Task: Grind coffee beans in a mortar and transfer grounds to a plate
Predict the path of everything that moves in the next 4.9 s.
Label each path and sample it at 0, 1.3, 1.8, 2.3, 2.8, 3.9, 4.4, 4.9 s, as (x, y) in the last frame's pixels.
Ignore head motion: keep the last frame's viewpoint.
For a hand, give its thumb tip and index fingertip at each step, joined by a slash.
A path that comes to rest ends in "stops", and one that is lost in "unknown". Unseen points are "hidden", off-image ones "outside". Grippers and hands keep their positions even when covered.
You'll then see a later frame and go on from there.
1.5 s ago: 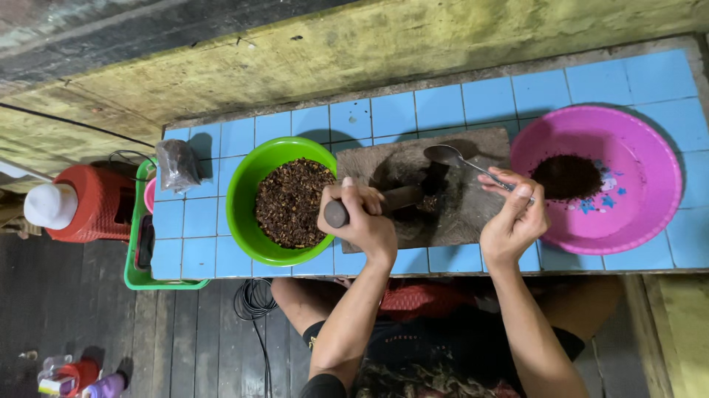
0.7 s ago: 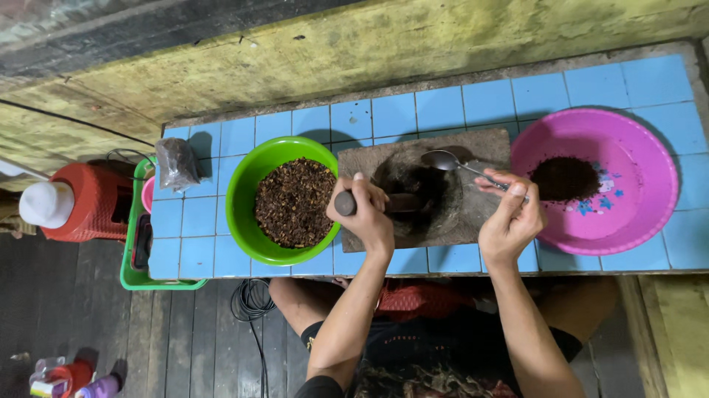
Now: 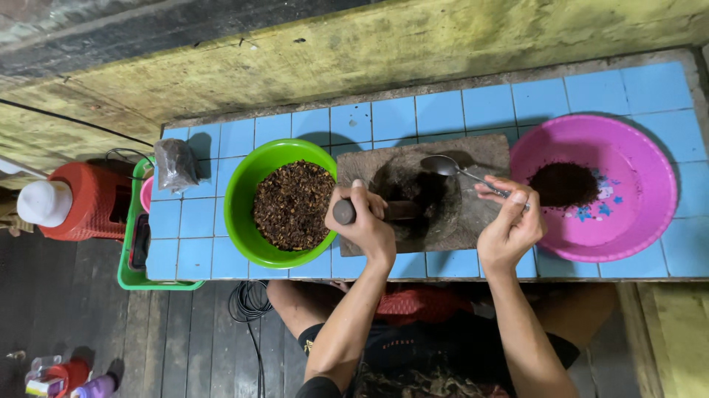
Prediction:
wooden pestle: (388, 210) (396, 208) (396, 210) (391, 204) (389, 209) (378, 207) (384, 205) (368, 198)
left hand: (356, 181)/(369, 208) (361, 178)/(377, 210) (364, 185)/(380, 211) (358, 179)/(373, 205) (366, 182)/(383, 209) (339, 172)/(346, 200) (350, 172)/(362, 202) (318, 163)/(326, 193)

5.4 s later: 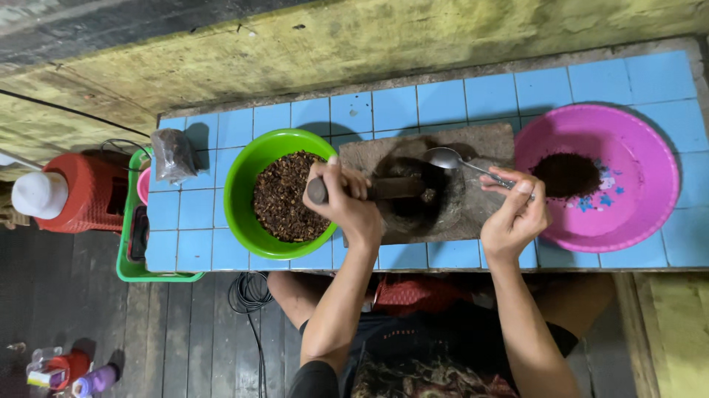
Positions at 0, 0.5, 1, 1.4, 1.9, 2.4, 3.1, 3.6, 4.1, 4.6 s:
wooden pestle: (377, 189) (386, 203) (394, 195) (378, 178) (389, 184) (392, 190) (401, 201) stops
left hand: (332, 155)/(343, 188) (353, 170)/(368, 197) (366, 157)/(380, 187) (338, 136)/(352, 169) (357, 142)/(368, 169) (358, 158)/(372, 184) (391, 165)/(403, 191) (390, 169)/(404, 193) (387, 161)/(394, 198) (373, 159)/(385, 190)

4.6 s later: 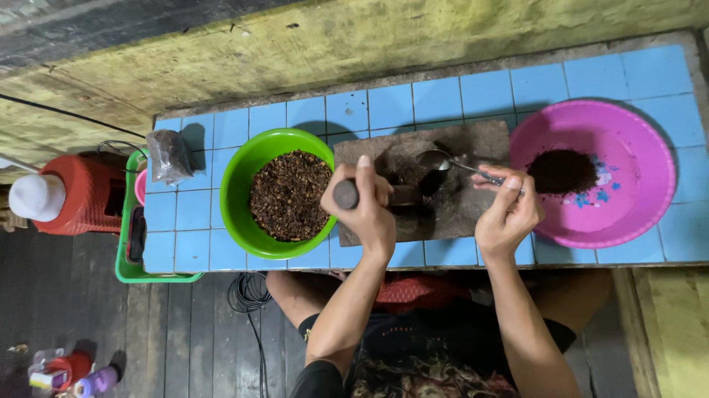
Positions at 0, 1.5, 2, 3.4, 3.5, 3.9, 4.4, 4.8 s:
wooden pestle: (392, 196) (377, 179) (373, 193) (385, 196) (385, 200) (375, 190) (382, 199) (390, 200)
left hand: (365, 157)/(379, 188) (352, 134)/(357, 162) (323, 160)/(336, 190) (352, 169)/(368, 198) (346, 174)/(366, 201) (336, 167)/(356, 196) (347, 166)/(366, 195) (363, 162)/(377, 191)
right hand: (518, 178)/(489, 176) (521, 180)/(492, 176) (530, 183)/(500, 176) (534, 185)/(508, 178) stops

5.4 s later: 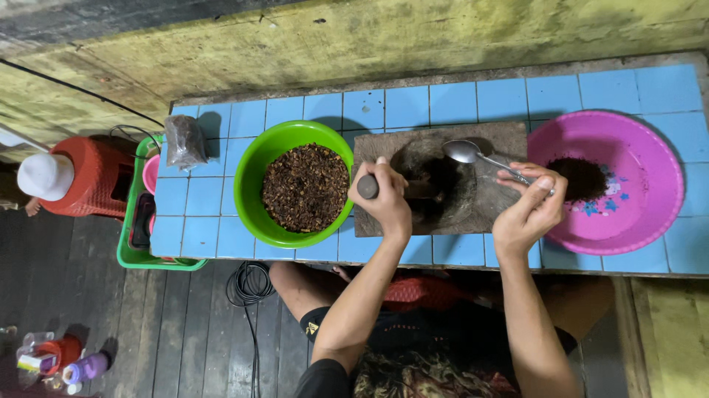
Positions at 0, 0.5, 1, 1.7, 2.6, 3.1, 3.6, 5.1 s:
wooden pestle: (408, 189) (413, 187) (403, 178) (397, 185) (391, 176) (394, 179) (415, 181) (423, 172)
left hand: (382, 156)/(395, 183) (385, 152)/(402, 177) (368, 143)/(381, 173) (354, 162)/(366, 190) (354, 137)/(361, 162) (365, 140)/(369, 167) (408, 144)/(416, 171) (406, 134)/(414, 162)

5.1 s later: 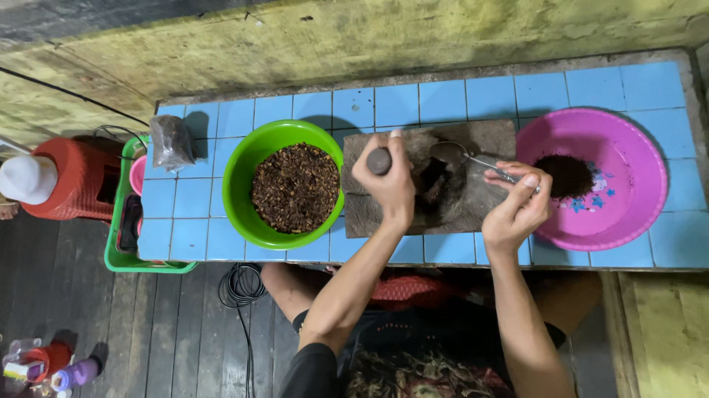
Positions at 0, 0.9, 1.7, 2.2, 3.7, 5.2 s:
wooden pestle: (412, 172) (413, 183) (353, 195) (345, 196) (348, 188) (347, 188)
metal spoon: (481, 163) (478, 161) (457, 184) (428, 190) (426, 202) (434, 182)
left hand: (395, 134)/(403, 162) (394, 148)/(407, 174) (267, 178)/(288, 201) (265, 194)/(285, 209) (257, 219)/(289, 210) (264, 206)/(288, 206)
right hand: (536, 178)/(508, 174) (534, 175)/(507, 173) (492, 165)/(475, 182) (442, 177)/(440, 188) (445, 214)/(441, 209) (452, 196)/(447, 193)

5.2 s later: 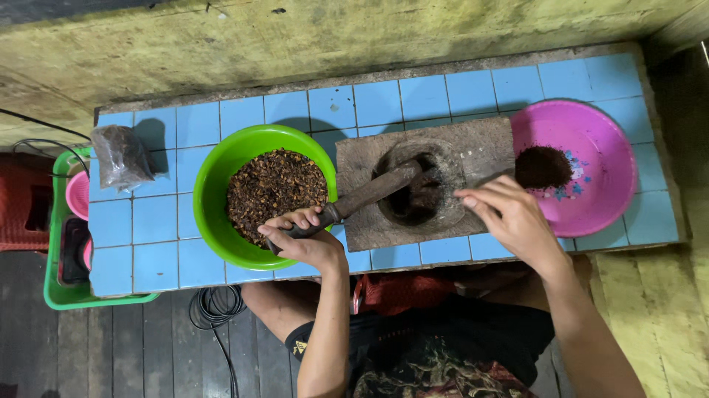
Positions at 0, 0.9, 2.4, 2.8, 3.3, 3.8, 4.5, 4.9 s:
metal spoon: (445, 189) (445, 201) (445, 185) (452, 175) (435, 186) (455, 199) (430, 189) (436, 194)
right hand: (468, 204)/(458, 199) (465, 200)/(458, 200) (466, 187)/(464, 186) (477, 178)/(470, 178) (454, 196)/(447, 192) (477, 191)/(473, 194) (447, 197)/(445, 196) (456, 201)/(454, 198)

